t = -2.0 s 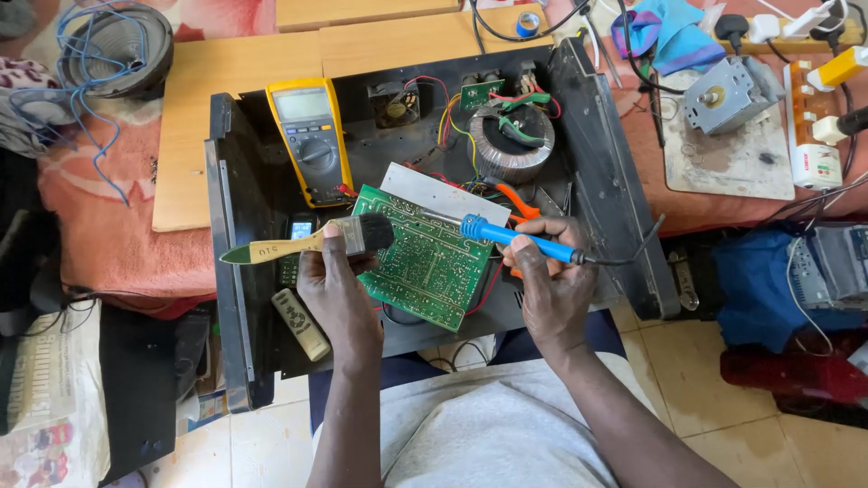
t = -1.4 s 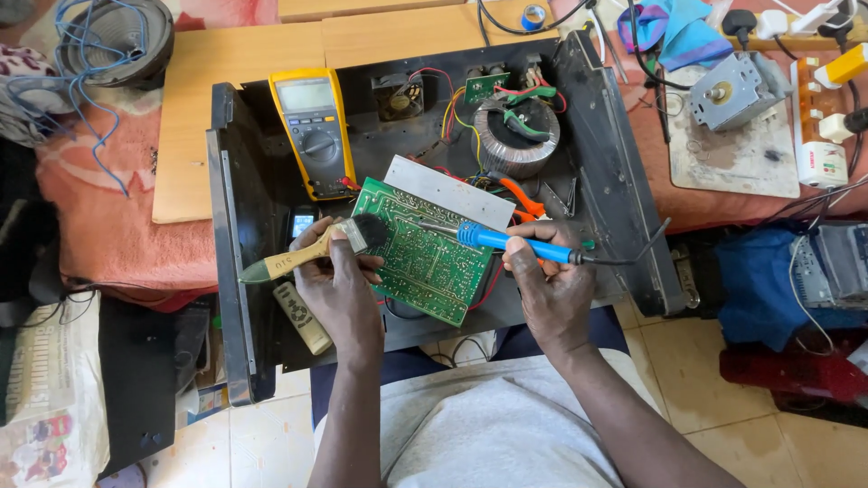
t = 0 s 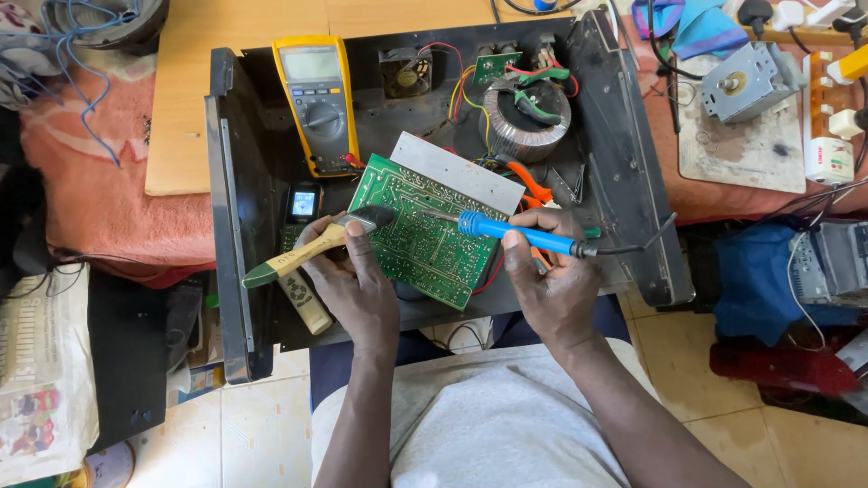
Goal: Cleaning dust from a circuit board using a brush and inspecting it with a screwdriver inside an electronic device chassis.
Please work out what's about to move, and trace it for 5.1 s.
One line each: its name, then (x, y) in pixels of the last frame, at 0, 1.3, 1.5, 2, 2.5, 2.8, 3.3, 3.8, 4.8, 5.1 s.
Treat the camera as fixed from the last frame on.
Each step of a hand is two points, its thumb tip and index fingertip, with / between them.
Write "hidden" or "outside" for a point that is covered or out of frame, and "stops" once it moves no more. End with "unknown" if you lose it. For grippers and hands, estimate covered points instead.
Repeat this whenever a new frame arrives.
wooden-handled paintbrush: (325, 241) (331, 235) (389, 230) (401, 237) (368, 253) (372, 253) (368, 254) (369, 253) (359, 244) (400, 239)
blue soldering iron: (502, 230) (495, 232) (521, 211) (540, 199) (524, 218) (521, 224) (513, 226) (504, 229) (502, 228) (515, 216)
left hand: (354, 229)/(327, 223) (362, 222)/(329, 216) (429, 225)/(390, 210) (443, 234)/(408, 215) (399, 244)/(376, 231) (401, 241)/(382, 229) (400, 243)/(379, 231) (402, 243)/(378, 231) (389, 229)/(353, 220) (440, 231)/(407, 214)
right hand: (513, 230)/(517, 219) (503, 232)/(507, 221) (535, 216)/(543, 205) (563, 203)/(564, 194) (552, 215)/(551, 210) (541, 223)/(540, 217) (531, 224)/(533, 215) (517, 227)/(520, 220) (514, 225)/(516, 220) (535, 219)/(539, 211)

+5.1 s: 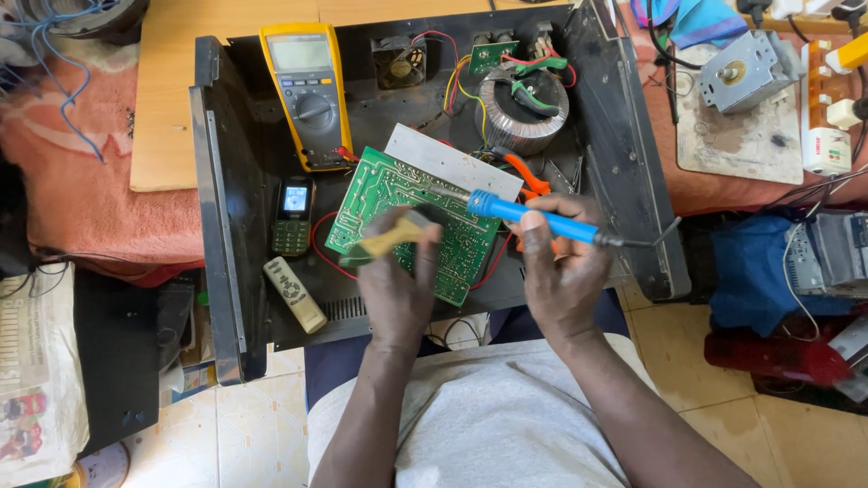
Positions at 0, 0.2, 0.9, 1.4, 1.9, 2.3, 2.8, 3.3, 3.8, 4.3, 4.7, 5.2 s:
wooden-handled paintbrush: (395, 236) (401, 244) (344, 259) (350, 252) (350, 252) (349, 253) (348, 251) (348, 251) (346, 250) (344, 249) (403, 240) (387, 249)
blue soldering iron: (513, 211) (533, 201) (517, 213) (501, 223) (500, 224) (502, 223) (499, 223) (499, 221) (496, 221) (496, 221) (520, 206) (526, 199)
left hand: (436, 227)/(402, 211) (431, 234)/(400, 217) (383, 243)/(364, 233) (381, 238)/(363, 231) (382, 238)/(363, 231) (381, 240)/(363, 233) (381, 239)/(362, 232) (377, 236)/(361, 229) (378, 235)/(360, 229) (375, 234)/(352, 225) (449, 237)/(413, 218) (424, 243)/(403, 230)
right hand: (533, 215)/(537, 206) (556, 202)/(554, 196) (536, 208)/(538, 202) (521, 221)/(524, 212) (523, 221)/(526, 212) (521, 220)/(524, 213) (518, 222)/(521, 212) (519, 219)/(520, 212) (516, 219)/(518, 211) (510, 217)/(515, 210) (542, 205)/(546, 198) (549, 197)/(550, 193)

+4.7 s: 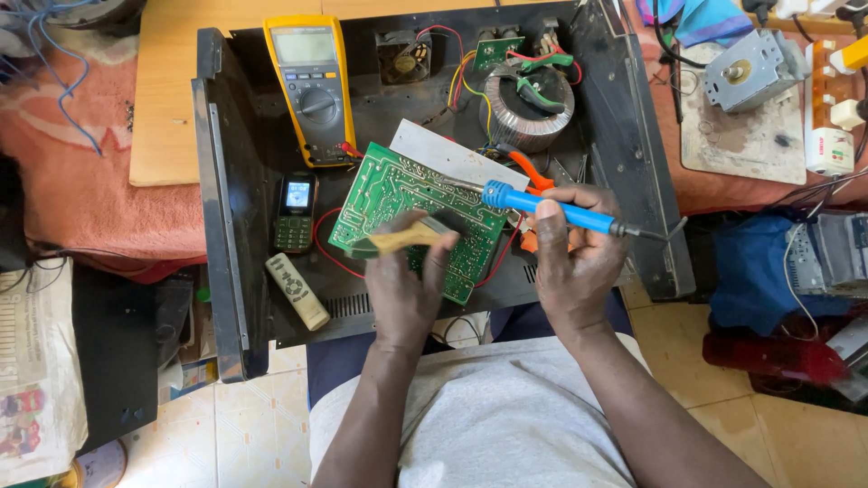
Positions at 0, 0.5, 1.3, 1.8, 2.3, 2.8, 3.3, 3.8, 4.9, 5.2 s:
wooden-handled paintbrush: (406, 237) (390, 247) (354, 239) (358, 240) (359, 240) (357, 237) (356, 238) (355, 239) (358, 234) (359, 226)
blue soldering iron: (526, 203) (536, 195) (542, 196) (591, 142) (599, 80) (474, 33) (450, 71) (463, 70) stops
left hand: (452, 235)/(416, 215) (427, 241)/(406, 227) (386, 233)/(378, 232) (393, 232)/(384, 233) (392, 233)/(384, 233) (391, 232)/(385, 238) (389, 232)/(381, 233) (390, 235)/(380, 231) (395, 230)/(383, 227) (396, 224)/(383, 217)
right hand: (549, 203)/(552, 196) (555, 195)/(556, 190) (564, 196)/(562, 192) (623, 148)/(611, 148) (651, 97)/(619, 99) (511, 7)/(501, 30) (487, 42)/(475, 67) (505, 101)/(502, 99) (547, 222)/(548, 224) (555, 216)/(557, 223)

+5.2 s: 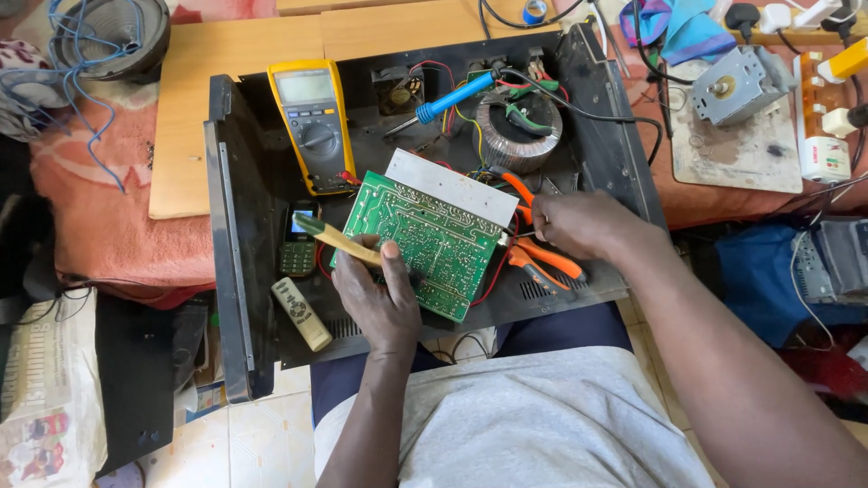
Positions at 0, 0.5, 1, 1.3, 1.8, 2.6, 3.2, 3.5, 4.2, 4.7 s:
wooden-handled paintbrush: (355, 249) (344, 237) (341, 236) (347, 232) (348, 226) (327, 241) (333, 234) stops
green-handled screwdriver: (523, 236) (571, 196) (533, 179) (495, 162) (509, 175) (493, 196) (486, 182) stops
left hand: (389, 246)/(379, 240) (370, 237)/(365, 242) (365, 238)/(362, 243) (373, 233)/(358, 233) (373, 224)/(357, 225) (343, 245)/(343, 249) (349, 238)/(351, 247) stops
right hand: (547, 233)/(550, 240) (593, 183)/(576, 194) (541, 199)/(519, 183) (492, 190)/(484, 176) (474, 164)/(467, 161) (437, 201)/(430, 196) (440, 213)/(440, 205) stops

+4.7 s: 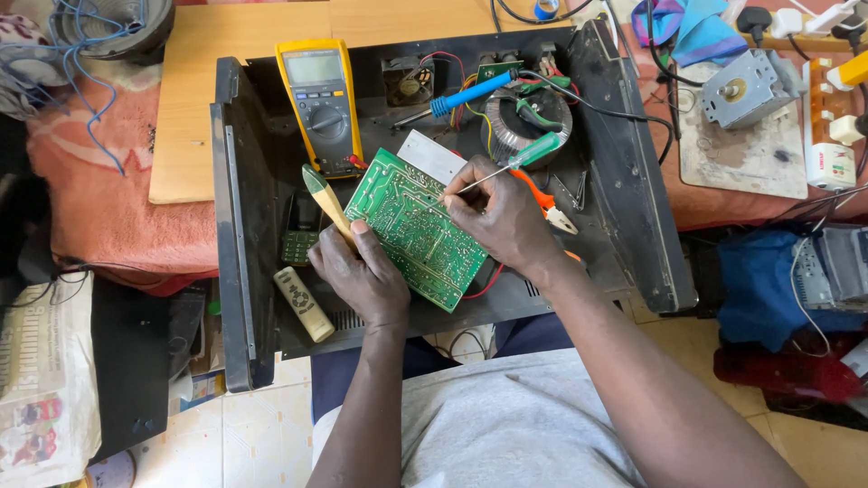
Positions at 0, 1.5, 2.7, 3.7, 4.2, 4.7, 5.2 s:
wooden-handled paintbrush: (340, 221) (389, 224) (342, 244) stops
green-handled screwdriver: (500, 169) (515, 158) (505, 169) stops
left hand: (356, 223)/(357, 236) (408, 206)/(389, 193) (348, 239)/(352, 244) stops
right hand: (449, 201)/(449, 194) (460, 176)/(464, 170) (456, 201)/(451, 194) stops

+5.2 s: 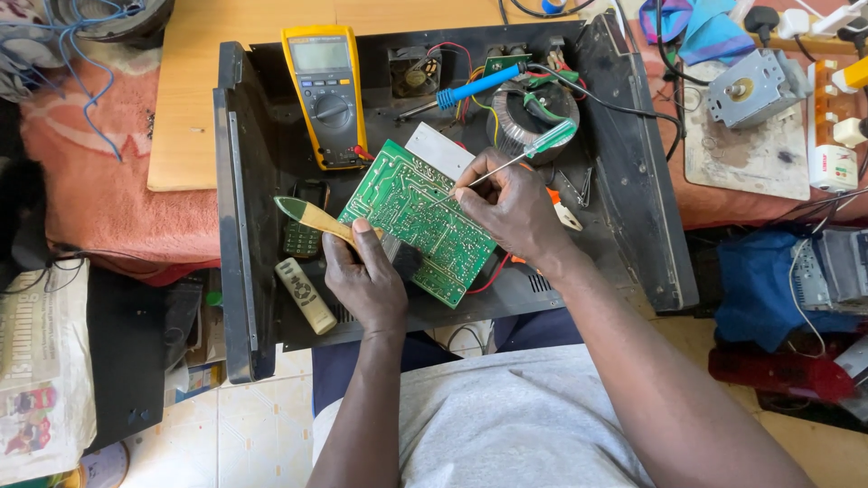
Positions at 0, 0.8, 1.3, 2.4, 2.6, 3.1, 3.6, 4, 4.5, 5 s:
wooden-handled paintbrush: (347, 235) (348, 234) (347, 234) (347, 232) (347, 233) (347, 233) (335, 233) (329, 223) (407, 220) (366, 240)
green-handled screwdriver: (511, 161) (509, 166) (509, 167) (506, 172) (503, 174) (503, 183) (506, 177) (508, 175) (522, 163) (519, 167)
left hand: (352, 228)/(359, 239) (352, 229)/(360, 237) (353, 228)/(360, 240) (355, 227)/(360, 238) (355, 226)/(360, 239) (354, 224)/(359, 237) (350, 225)/(352, 230) (351, 210)/(339, 206) (433, 217)/(419, 203) (381, 228)/(381, 254)
right hand: (464, 197)/(462, 190) (460, 193)/(459, 185) (455, 195)/(454, 187) (447, 195)/(445, 189) (446, 197)/(445, 190) (443, 198)/(442, 189) (451, 198)/(449, 189) (452, 197)/(450, 190) (463, 175)/(468, 167) (463, 189)/(462, 183)

